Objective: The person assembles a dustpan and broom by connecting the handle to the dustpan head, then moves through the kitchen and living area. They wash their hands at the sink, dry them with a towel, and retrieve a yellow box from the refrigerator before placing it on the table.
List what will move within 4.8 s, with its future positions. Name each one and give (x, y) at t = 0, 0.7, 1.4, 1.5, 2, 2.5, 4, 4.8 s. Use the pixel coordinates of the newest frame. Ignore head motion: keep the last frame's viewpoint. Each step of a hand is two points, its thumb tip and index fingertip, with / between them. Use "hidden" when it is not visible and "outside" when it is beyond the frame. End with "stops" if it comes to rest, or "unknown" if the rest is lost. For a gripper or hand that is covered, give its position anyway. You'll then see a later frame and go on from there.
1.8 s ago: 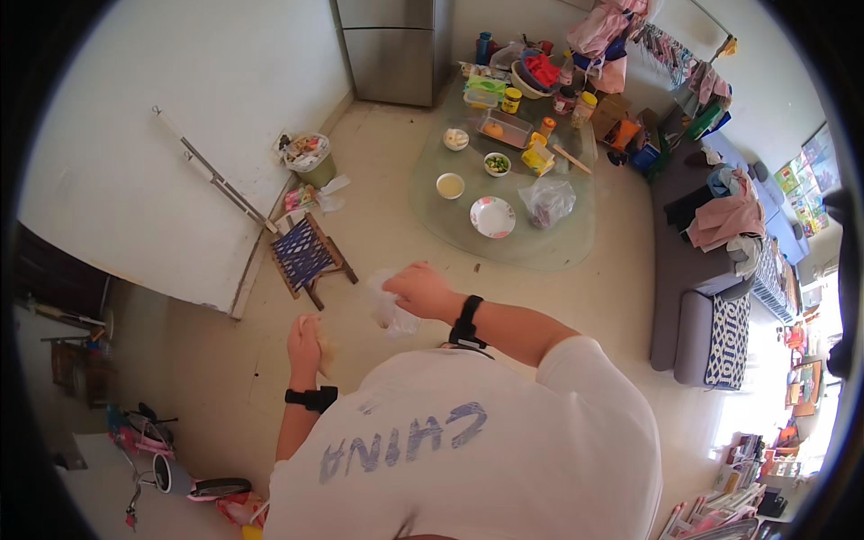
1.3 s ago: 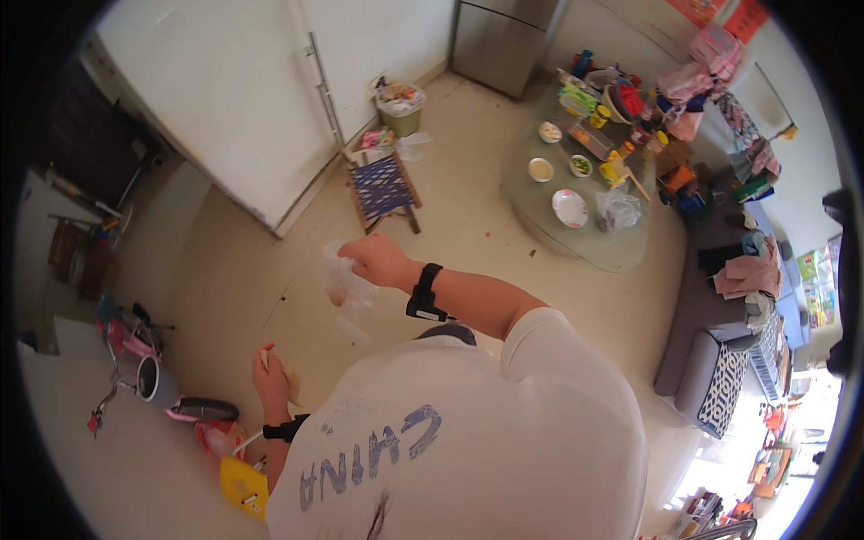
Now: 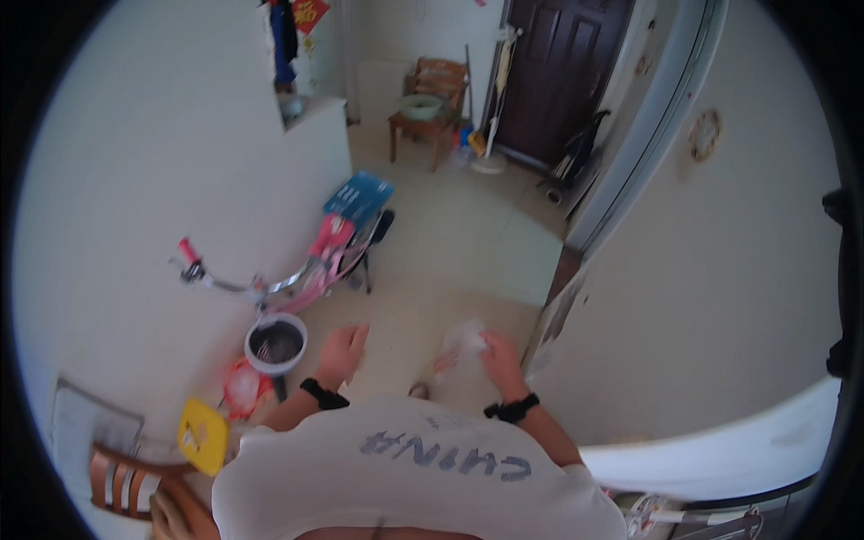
clear plastic bag with food inside: (459, 354) (505, 200) (444, 109) (440, 106) (390, 86) (347, 69) (285, 68) (244, 80)
small tan food scrap: hidden (433, 170) (400, 107) (396, 103) (353, 92) hidden hidden hidden
left hand: (365, 328)/(361, 343) (427, 167)/(428, 160) (396, 105)/(398, 106) (393, 100)/(394, 102) (348, 92)/(349, 92) (345, 69)/(340, 68) (286, 66)/(283, 68) (243, 78)/(242, 78)
right hand: (481, 349)/(480, 333) (517, 194)/(513, 186) (455, 105)/(452, 101) (449, 103)/(445, 99) (396, 83)/(392, 81) (352, 67)/(347, 66) (290, 71)/(284, 71) (244, 83)/(245, 84)

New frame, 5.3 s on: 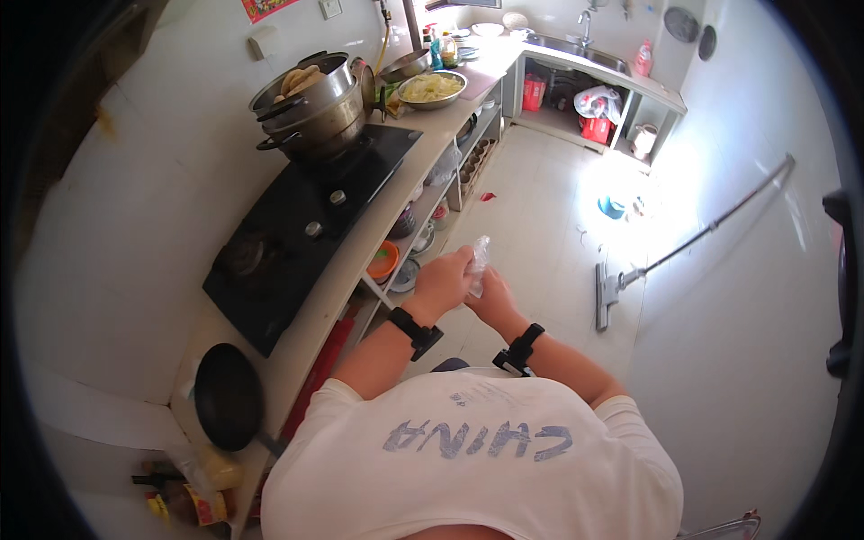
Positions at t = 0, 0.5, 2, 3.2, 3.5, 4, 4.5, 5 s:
clear plastic bag with food inside: (477, 267) (523, 168) (482, 91) (384, 113) (384, 113) (390, 96) stops
small tan food scrap: hidden hidden (460, 117) (451, 152) (449, 142) (409, 152) hidden hidden
steel bowl of chopped cabbage: (432, 89) (432, 89) (460, 77) stops
left hand: (469, 272)/(465, 263) (512, 154)/(501, 149) (452, 103)/(433, 106) (452, 156)/(446, 159) (448, 148)/(443, 148) (407, 158)/(404, 160) (424, 130)/(424, 131) (447, 155)/(446, 156)
right hand: (461, 295)/(471, 277) (522, 177)/(522, 173) (488, 92)/(483, 91) (389, 106)/(385, 107) (391, 107)/(386, 106) (417, 89)/(400, 79) (460, 79)/(452, 78) (465, 99)/(458, 99)

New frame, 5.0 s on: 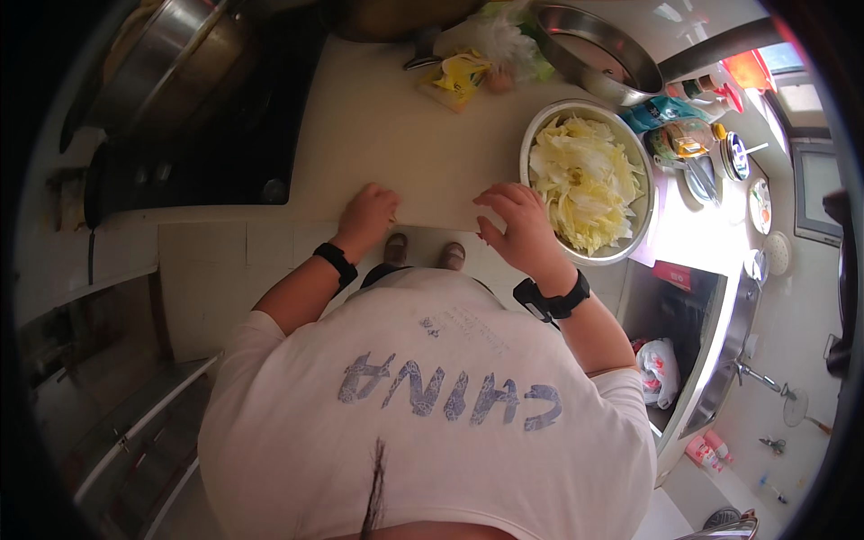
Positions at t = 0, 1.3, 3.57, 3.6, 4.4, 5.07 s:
steel steamer lid with black handle: (594, 53) (604, 55) (191, 371) (188, 373) (177, 383) hidden
left hand: (390, 207)/(393, 205) (441, 164)/(437, 154) (266, 393)/(260, 386) (260, 394)/(256, 386) (158, 389)/(145, 365) (142, 358)/(123, 349)
right hand: (485, 221)/(480, 205) (637, 92)/(622, 107) (233, 284)/(244, 288) (221, 296)/(233, 290) (166, 355)/(171, 332) unknown

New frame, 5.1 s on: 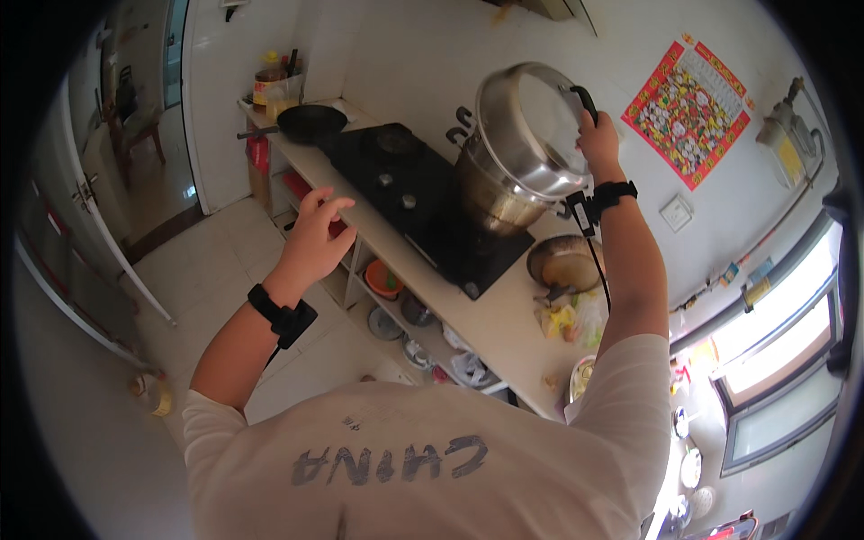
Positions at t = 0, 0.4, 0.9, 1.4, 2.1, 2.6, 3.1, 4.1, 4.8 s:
steel bowl of chopped cabbage: (583, 382) (583, 382) (583, 382) (583, 382) (583, 382) (600, 384) (611, 372) stops
steel steamer lid with black handle: (536, 130) (540, 129) (527, 143) (547, 152) stops
pink plastic cutting board: hidden hidden hidden hidden (592, 433) (592, 433) (592, 433) (582, 432) (580, 490)
left hand: (350, 229)/(349, 204) (382, 187)/(382, 169) (400, 188)/(397, 174) (404, 220)/(408, 205) (389, 311)/(400, 302) (463, 326)/(470, 318) (464, 328)/(470, 320) (513, 362)/(520, 357) (530, 377)/(536, 375)
right hand: (580, 111)/(582, 123) (565, 102)/(568, 111) (553, 114)/(552, 119) (608, 191)/(611, 182) (546, 403)/(546, 412) (579, 412)/(575, 409) (539, 385)/(541, 383) (581, 477)/(579, 480) outside

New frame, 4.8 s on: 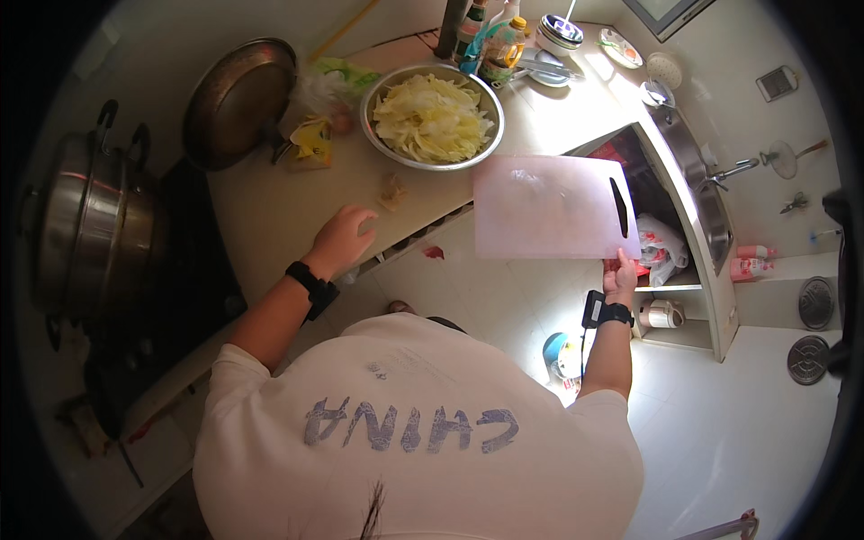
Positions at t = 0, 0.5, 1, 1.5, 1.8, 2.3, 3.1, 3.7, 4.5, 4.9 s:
small tan food scrap: (391, 193) (391, 193) (378, 198) (318, 210) (278, 220) (348, 284) (605, 377) hidden hidden hidden
steel bowl of chopped cabbage: (432, 117) (434, 116) (462, 113) (462, 113) (462, 113) (462, 113) (462, 113) (462, 113) (462, 113) hidden
pink plastic cutting board: (553, 208) (509, 238) (485, 234) (440, 239) (373, 234) (337, 212) stops
left hand: (371, 230)/(372, 215) (387, 142)/(374, 147) (384, 185)/(387, 160) (309, 209)/(311, 204) (276, 225)/(275, 209) (341, 282)/(346, 272) (485, 326)/(499, 312) (399, 367)/(401, 354) (269, 530)/(270, 530) (234, 523)/(238, 524)
right hand: (619, 248)/(621, 245) (583, 269)/(584, 267) (565, 262)/(565, 258) (525, 258)/(525, 258) (449, 245)/(450, 245) (373, 294)/(378, 256) (604, 380)/(612, 376) (545, 353)/(553, 341) (291, 392)/(280, 385) (216, 432)/(208, 432)

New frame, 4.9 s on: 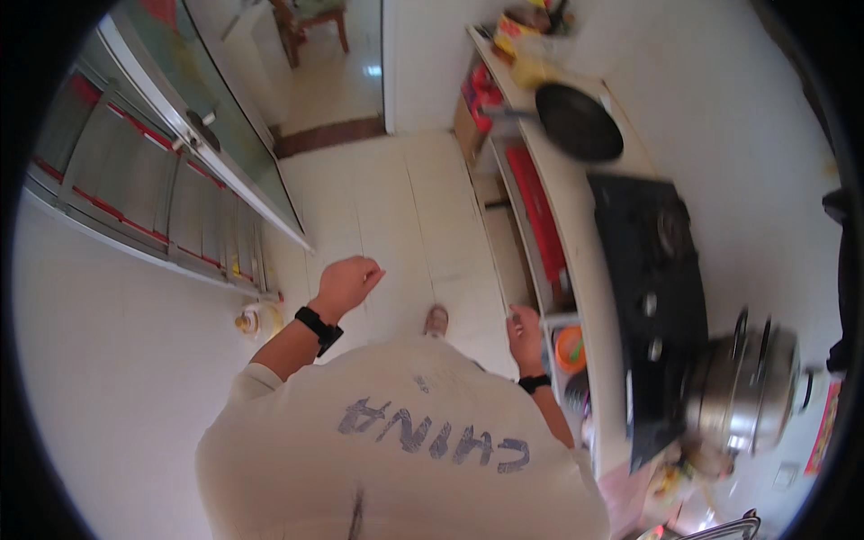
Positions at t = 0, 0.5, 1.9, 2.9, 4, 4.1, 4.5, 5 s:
left hand: (381, 273)/(374, 276) (347, 143)/(342, 145) (296, 6)/(294, 7) outside outside outside outside outside
right hand: (507, 322)/(511, 312) (385, 142)/(378, 127) (331, 6)/(335, 2) outside outside outside outside outside

